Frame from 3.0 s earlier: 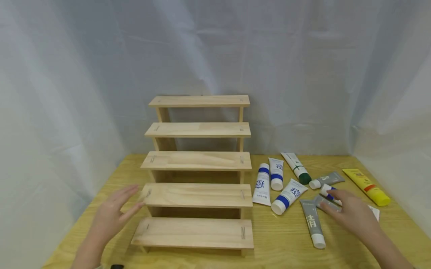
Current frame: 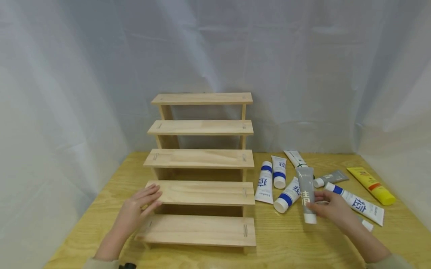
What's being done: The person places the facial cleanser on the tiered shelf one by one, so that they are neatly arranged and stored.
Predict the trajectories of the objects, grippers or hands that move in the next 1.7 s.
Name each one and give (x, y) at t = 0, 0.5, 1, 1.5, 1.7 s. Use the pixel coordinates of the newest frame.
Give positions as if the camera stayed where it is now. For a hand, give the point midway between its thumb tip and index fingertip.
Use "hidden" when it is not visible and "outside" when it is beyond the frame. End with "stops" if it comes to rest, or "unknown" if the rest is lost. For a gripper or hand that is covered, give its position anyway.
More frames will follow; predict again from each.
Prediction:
grey cleanser tube with white cap: (308, 195) (295, 178) (282, 161) (272, 144) (269, 139)
right hand: (300, 196) (287, 179) (275, 166) (265, 151) (262, 146)

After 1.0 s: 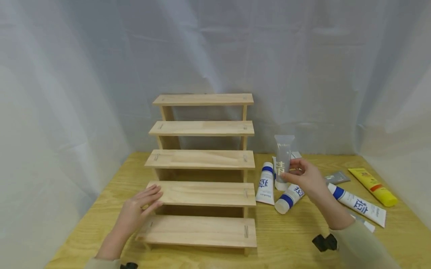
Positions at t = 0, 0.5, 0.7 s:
grey cleanser tube with white cap: (283, 162) (273, 145) (270, 139)
right hand: (276, 167) (266, 152) (263, 147)

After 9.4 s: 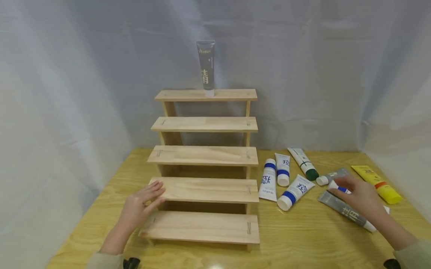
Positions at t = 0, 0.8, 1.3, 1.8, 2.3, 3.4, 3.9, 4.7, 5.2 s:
grey cleanser tube with white cap: (346, 211) (346, 211) (346, 211) (345, 210) (346, 212) (344, 212) (339, 204) (310, 187) (294, 175)
right hand: (321, 184) (338, 204) (343, 207) (342, 210) (341, 211) (338, 212) (333, 205) (299, 189) (283, 177)

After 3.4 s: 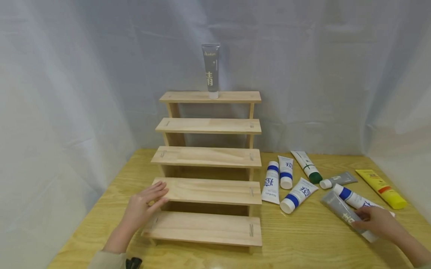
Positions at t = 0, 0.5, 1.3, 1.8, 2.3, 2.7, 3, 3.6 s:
grey cleanser tube with white cap: (348, 215) (342, 206) (311, 187) (294, 176) (275, 158) (259, 144) (252, 139) (238, 129)
right hand: (341, 216) (336, 208) (303, 192) (286, 180) (268, 164) (252, 151) (246, 147) (232, 137)

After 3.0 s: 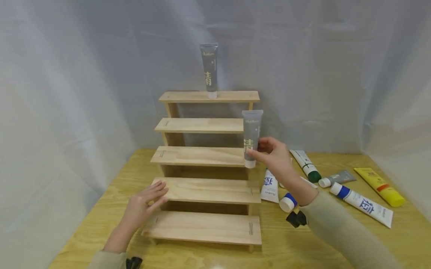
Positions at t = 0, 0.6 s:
grey cleanser tube with white cap: (251, 138) (237, 129)
right hand: (245, 146) (231, 137)

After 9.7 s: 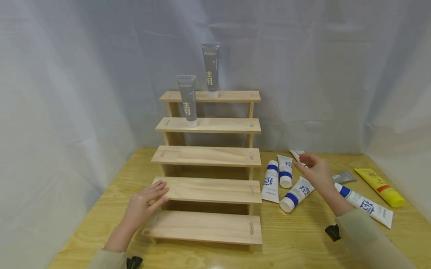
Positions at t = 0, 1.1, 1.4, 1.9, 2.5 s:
right hand: (289, 159) (327, 166) (332, 168) (335, 174) (334, 178)

